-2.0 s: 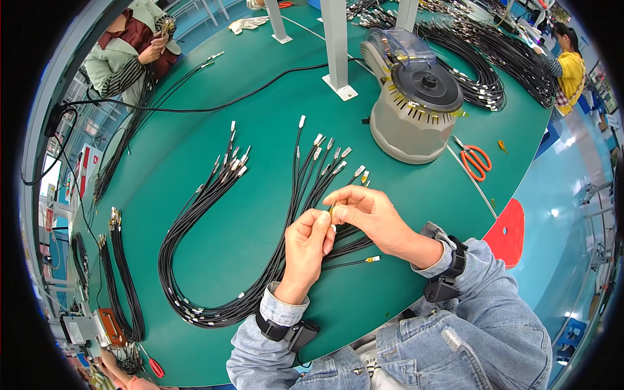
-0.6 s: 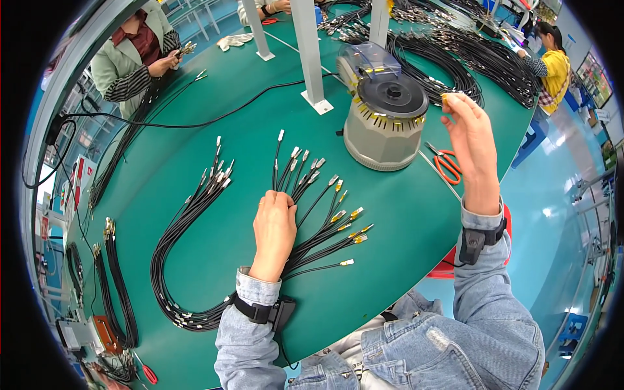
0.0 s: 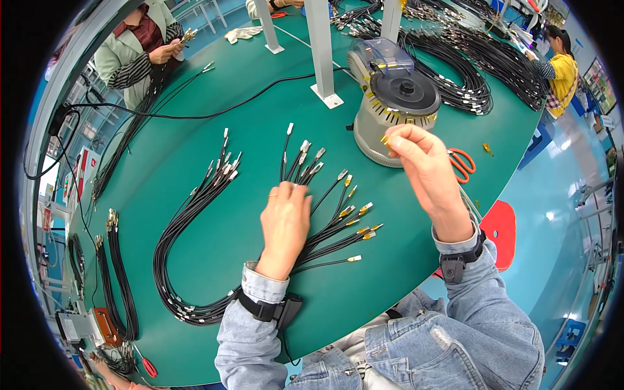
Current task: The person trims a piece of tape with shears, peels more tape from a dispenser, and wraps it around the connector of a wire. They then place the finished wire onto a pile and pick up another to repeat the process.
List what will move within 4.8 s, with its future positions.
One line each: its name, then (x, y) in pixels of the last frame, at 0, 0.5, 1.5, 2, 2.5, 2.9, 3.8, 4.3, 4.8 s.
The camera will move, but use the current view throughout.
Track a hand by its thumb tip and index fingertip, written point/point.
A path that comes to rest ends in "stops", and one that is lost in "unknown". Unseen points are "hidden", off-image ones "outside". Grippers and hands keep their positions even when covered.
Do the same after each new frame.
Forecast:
black cable with metal connector: (314, 171) (329, 169) (329, 190) (331, 189) (332, 190) (331, 192) (321, 195) stops
piece of yellow tape: (385, 139) (356, 163) (327, 195) (330, 193) (330, 195) (330, 197) (322, 202) stops
left hand: (305, 199)/(300, 196) (322, 177)/(326, 181) (322, 204)/(324, 191) (324, 203)/(326, 191) (325, 203)/(327, 191) (324, 201)/(328, 197) (312, 200)/(319, 206) (319, 203)/(321, 208) (316, 203)/(324, 211)
right hand: (396, 141)/(389, 142) (362, 162)/(359, 166) unknown

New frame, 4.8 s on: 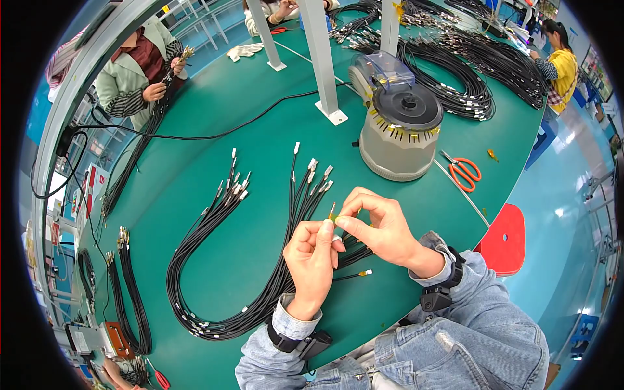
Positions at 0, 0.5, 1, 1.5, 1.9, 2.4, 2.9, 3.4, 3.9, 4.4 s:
black cable with metal connector: (331, 212) (333, 213) (338, 219) (341, 216) (355, 229) hidden hidden hidden hidden hidden
black cable with metal connector: hidden hidden hidden hidden hidden (301, 225) (343, 191) (335, 193) stops
piece of yellow tape: (331, 217) (332, 219) (337, 223) (341, 221) (353, 231) hidden hidden hidden hidden hidden
piece of yellow tape: hidden hidden hidden hidden hidden (437, 128) (433, 131) (449, 118) (337, 208) (337, 202)
left hand: (326, 223)/(334, 230) (324, 224)/(338, 234) (327, 224)/(343, 242) (336, 224)/(349, 239) (315, 221)/(313, 215) (312, 216)/(309, 217) (337, 199)/(336, 195) (330, 202)/(331, 200) (330, 206)/(332, 196) (334, 210)/(336, 199)
right hand: (340, 223)/(344, 223) (339, 221)/(340, 224) (339, 220)/(338, 224) (346, 205)/(339, 214) (397, 158)/(385, 163) (446, 124)/(439, 127) (439, 129)/(435, 130) (457, 121)/(449, 122) (345, 214)/(347, 213) (345, 210)/(347, 209)

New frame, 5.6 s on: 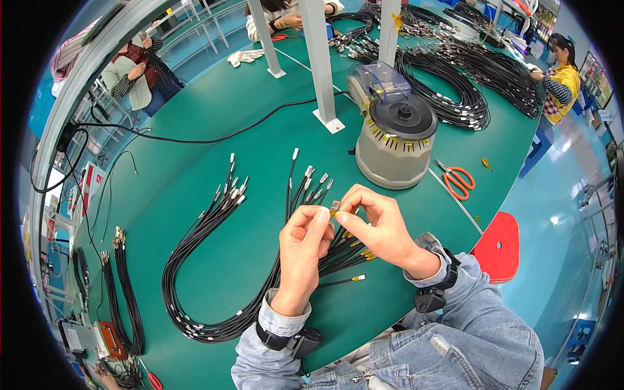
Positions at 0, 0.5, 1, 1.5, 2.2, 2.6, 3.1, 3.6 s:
left hand: (324, 211)/(329, 218) (319, 210)/(325, 217) (328, 215)/(330, 220) (329, 218)/(331, 223) (329, 218)/(333, 224) (327, 218)/(338, 230) (327, 219)/(340, 236) (329, 219)/(343, 218)
right hand: (341, 219)/(343, 217) (342, 221)/(344, 220) (342, 216)/(342, 215) (341, 217)/(342, 216) (342, 217)/(344, 218) (340, 216)/(339, 220) (339, 217)/(332, 223) (425, 156)/(415, 155)

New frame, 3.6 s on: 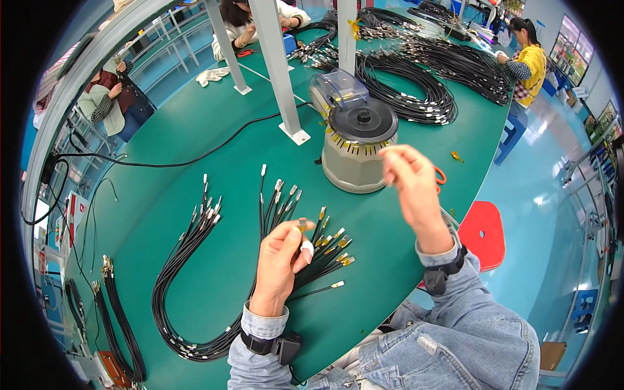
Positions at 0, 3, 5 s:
black cable with metal connector: (306, 225) (318, 231) (320, 232)
left hand: (296, 230)/(310, 228) (314, 232)/(319, 228) (316, 232)/(321, 229)
right hand: (384, 158)/(375, 158) (386, 161)/(384, 160) (388, 162)/(387, 163)

